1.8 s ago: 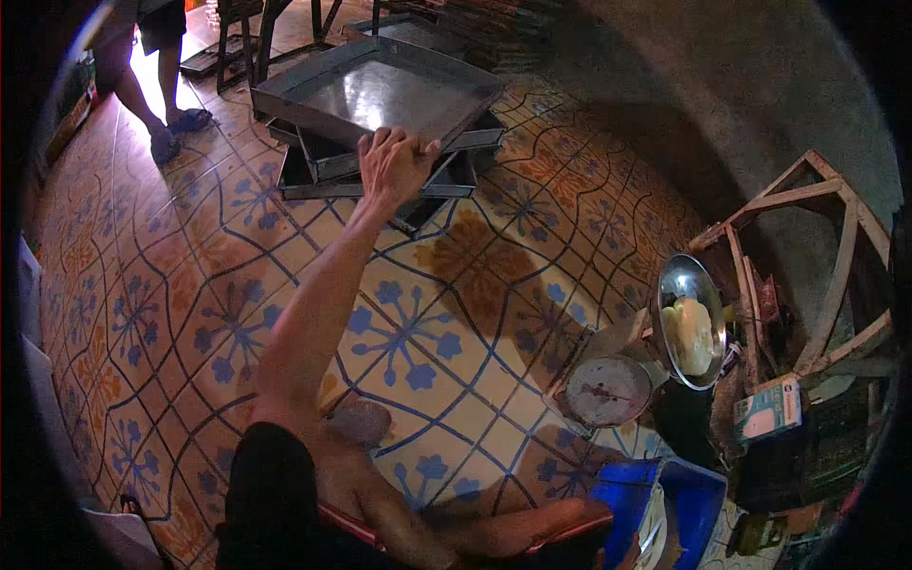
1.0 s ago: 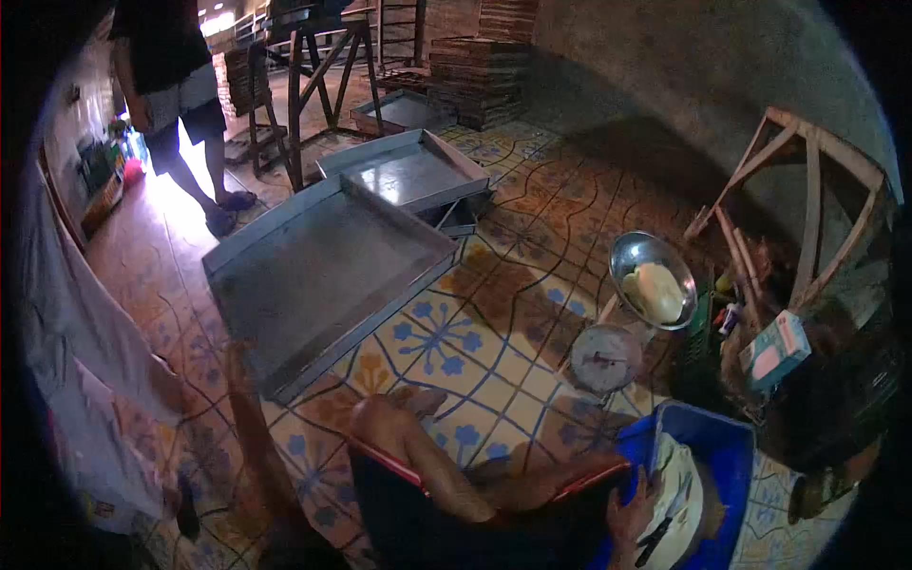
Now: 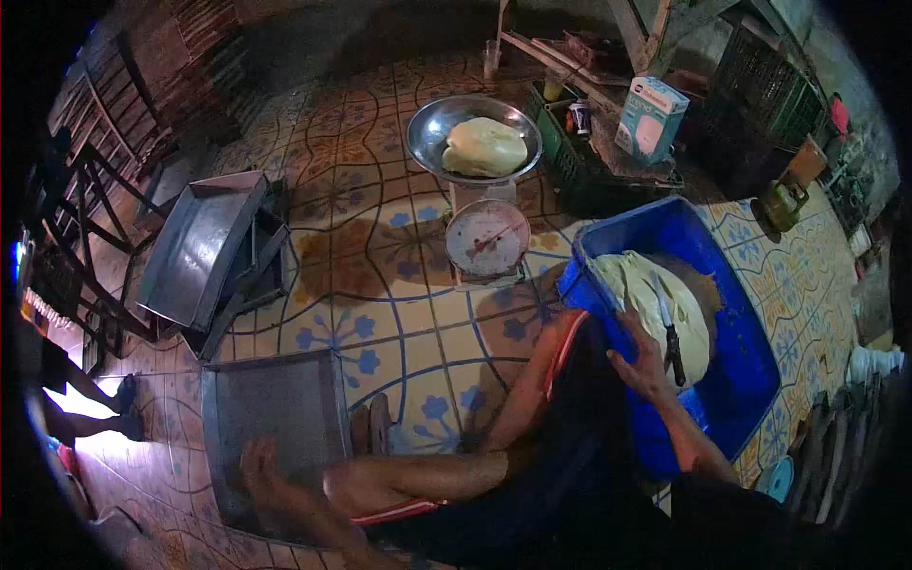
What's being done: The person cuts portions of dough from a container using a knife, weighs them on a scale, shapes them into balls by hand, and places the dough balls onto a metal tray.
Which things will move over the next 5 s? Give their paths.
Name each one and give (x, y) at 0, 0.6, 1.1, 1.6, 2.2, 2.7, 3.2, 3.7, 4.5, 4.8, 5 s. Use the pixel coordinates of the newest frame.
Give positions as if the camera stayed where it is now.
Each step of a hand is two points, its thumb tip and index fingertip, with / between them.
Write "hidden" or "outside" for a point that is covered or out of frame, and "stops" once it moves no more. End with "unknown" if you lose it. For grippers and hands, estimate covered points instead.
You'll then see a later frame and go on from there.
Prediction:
portion of pale dough: (484, 147) (484, 147) (484, 147) (451, 171) (531, 396) (502, 441) (512, 438) (532, 455) (475, 424) (411, 419) (305, 397)
left hand: (271, 450)/(267, 446) (437, 247)/(437, 240) (403, 277)/(399, 270) (389, 215)/(376, 208) (482, 426)/(486, 389) (432, 473)/(447, 439) (489, 447)/(481, 434) (514, 440)/(491, 415) (453, 448)/(429, 441) (329, 479)/(294, 450) (226, 543)/(204, 524)
right hand: (614, 350)/(623, 309) (614, 346)/(618, 313) (526, 215)/(513, 180) (456, 155)/(450, 140) (577, 357)/(548, 348) (539, 421)/(515, 405) (509, 456)/(505, 423) (517, 464)/(507, 442) (451, 411)/(447, 365) (381, 394)/(349, 402) (254, 404)/(255, 384)

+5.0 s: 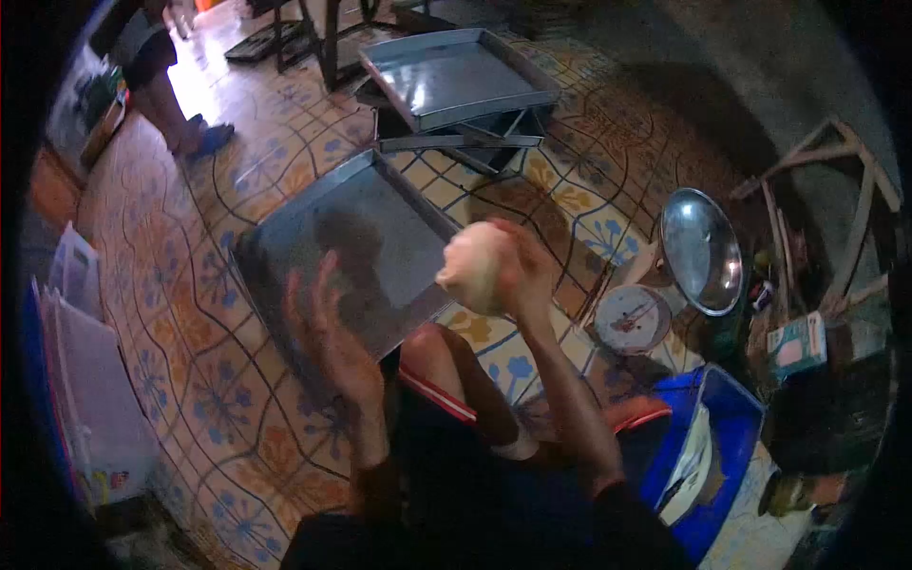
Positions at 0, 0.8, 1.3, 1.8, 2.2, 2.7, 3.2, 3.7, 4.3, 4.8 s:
portion of pale dough: (477, 268) (446, 265) stops
portion of pale dough: hidden hidden hidden hidden (697, 476) (773, 447) (812, 309) (699, 260) (738, 304) (697, 269)
long knife with dark handle: (678, 476) (678, 476) (677, 470) (716, 519) (691, 475) (658, 490) (694, 431) (673, 451) (682, 469) (756, 316)
large mass of pale dough: (688, 467) (688, 467) (688, 467) (646, 464) (689, 487) (675, 469) stops
left hand: (325, 308)/(301, 264) (676, 420)/(672, 389) (719, 461)/(725, 442) (685, 422)/(696, 397) (694, 498)/(711, 482) (788, 465)/(800, 450) (848, 317)/(863, 303) (710, 246)/(715, 212) (694, 435)/(691, 431) (720, 253)/(714, 239)
right hand: (498, 240)/(493, 224) (627, 474)/(619, 437) (683, 492)/(696, 483) (724, 527)/(735, 521) (694, 511)/(706, 496) (680, 511)/(673, 502) (697, 464)/(702, 449) (676, 479)/(685, 465) (679, 491)/(687, 481) (761, 354)/(767, 339)

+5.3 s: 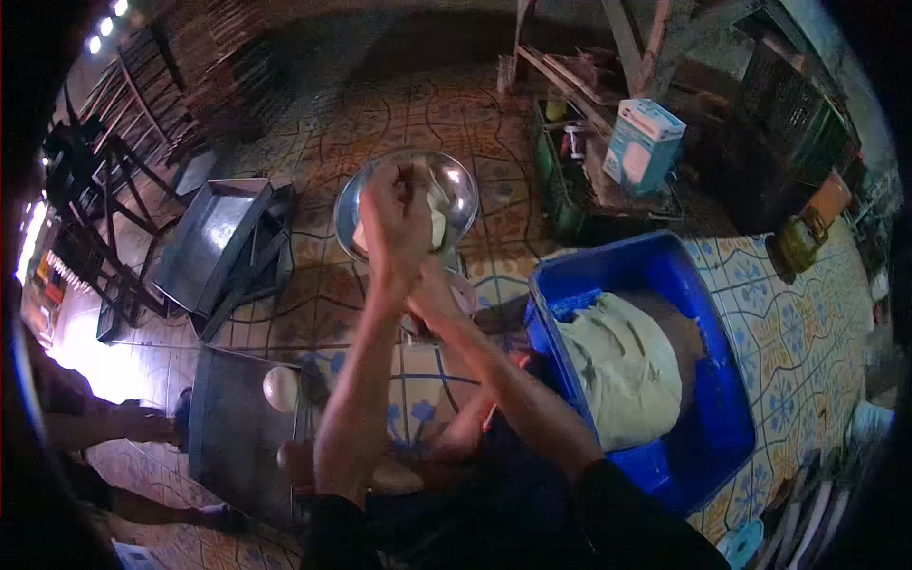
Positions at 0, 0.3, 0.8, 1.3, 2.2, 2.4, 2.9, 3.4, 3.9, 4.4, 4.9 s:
portion of pale dough: (428, 225) (428, 225) (428, 225) (428, 225) (390, 229) (402, 232) (402, 232) (402, 232) (401, 220) (429, 161) (413, 427)
long knife with dark handle: (417, 300) (378, 349) (645, 365) (629, 369) (411, 193) (388, 280) (666, 301) hidden hidden hidden (628, 390)
left hand: (430, 161)/(426, 173) (655, 422)/(660, 379) (572, 436)/(578, 413) (496, 416)/(501, 402) (376, 212)/(369, 205) (363, 202)/(359, 200) (596, 414)/(602, 378) (439, 328)/(430, 315) (388, 253)/(353, 239) (380, 238)/(355, 241) (385, 421)/(398, 401)
right hand: (392, 268)/(384, 251) (406, 381)/(392, 348) (639, 397)/(646, 376) (626, 406)/(636, 380) (417, 220)/(416, 209) (396, 299)/(396, 277) (654, 334)/(662, 313) (605, 347)/(600, 320) (395, 244)/(383, 229) (465, 105)/(455, 112) (475, 371)/(454, 365)

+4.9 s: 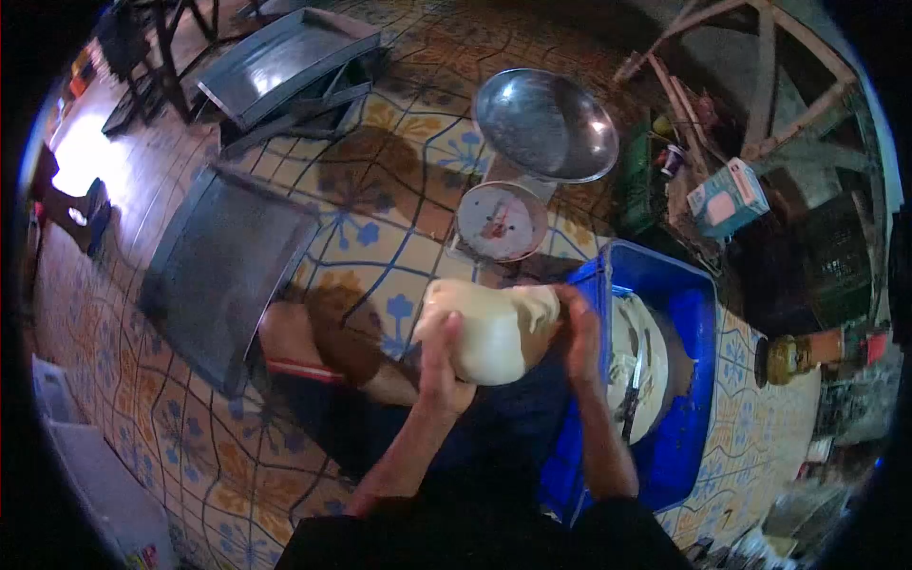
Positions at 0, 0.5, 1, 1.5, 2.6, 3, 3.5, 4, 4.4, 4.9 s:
portion of pale dough: (487, 331) (454, 344) (446, 349) (461, 347) (408, 276) (275, 195) (277, 224) stops
long knife with dark handle: (633, 392) (633, 392) (633, 392) (633, 392) (633, 392) (633, 392) (633, 392) (638, 382) (695, 419) (724, 420)
large mass of pale dough: (637, 365) (637, 365) (637, 365) (637, 365) (637, 365) (637, 365) (637, 365) (637, 365) (637, 365) (594, 378)
left hand: (453, 313)/(463, 299) (395, 325)/(423, 306) (411, 329)/(434, 326) (432, 324)/(446, 311) (374, 289)/(354, 267) (218, 261)/(192, 242) (444, 319)/(419, 275) (632, 325)/(636, 330) (701, 335)/(691, 330) (671, 342)/(666, 329)
right hand: (578, 300)/(544, 287) (510, 322)/(498, 320) (439, 344)/(452, 313) (441, 330)/(456, 300) (432, 258)/(436, 219) (244, 179)/(256, 162) (445, 226)/(461, 205) (638, 415)/(656, 400) (692, 436)/(699, 424) (717, 440)/(724, 436)

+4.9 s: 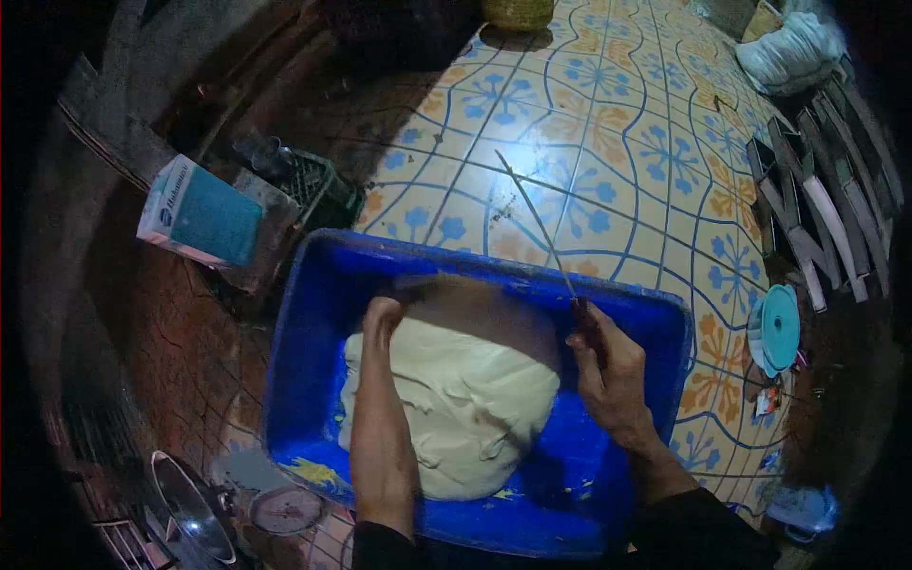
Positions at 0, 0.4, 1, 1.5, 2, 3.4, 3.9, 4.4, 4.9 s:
portion of pale dough: hidden hidden (463, 415) (377, 496) (165, 560) (230, 547) stops
long knife with dark handle: (556, 256) (528, 280) (461, 343) (331, 425) (325, 485) (360, 491) (324, 508) (184, 542) outside
large mass of pale dough: (453, 406) (450, 407) (437, 433) (380, 504) stops
dial scale with steel bowl: (242, 502) (242, 502) (242, 502) (242, 502) (242, 502) (251, 497) (270, 535) stops
left hand: (412, 293)/(397, 289) (494, 495)/(488, 471) (459, 419)/(454, 378) (365, 536)/(341, 511) unknown
right hand: (580, 334)/(583, 301) (562, 350)/(561, 313) (521, 381)/(493, 348) (435, 482)/(413, 455) (378, 501)/(355, 480) (415, 501)/(387, 483) (383, 516)/(352, 501) (214, 556)/(194, 540) outside

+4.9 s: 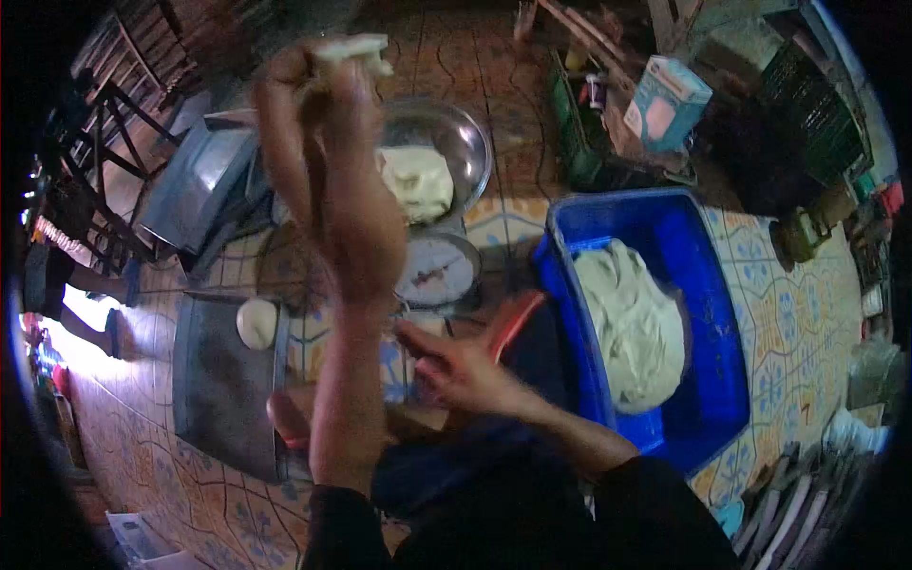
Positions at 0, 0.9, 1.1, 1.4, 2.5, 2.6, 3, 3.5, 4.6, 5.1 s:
long knife with dark handle: (400, 325) (659, 313) (563, 198) (424, 226) (662, 315) (662, 315) (662, 315) (646, 316) (391, 268) (644, 310)
small scrap of dough: hidden hidden hidden hidden hidden hidden hidden hidden (363, 156) (535, 379)
left hand: (380, 87)/(372, 84) (411, 241)/(410, 236) (414, 195)/(413, 181) (393, 158)/(389, 150) (512, 339)/(506, 318) (421, 312)/(419, 297) (356, 212)/(350, 193) (390, 214)/(391, 206) (362, 146)/(359, 145) (509, 387)/(512, 354)
right hand: (424, 363)/(406, 324) (647, 352)/(658, 327) (567, 262)/(571, 220) (427, 253)/(430, 213) (696, 336)/(685, 321) (681, 330)/(696, 306) (512, 230)/(502, 206) (636, 358)/(652, 335) (431, 305)/(423, 277) (643, 344)/(650, 325)

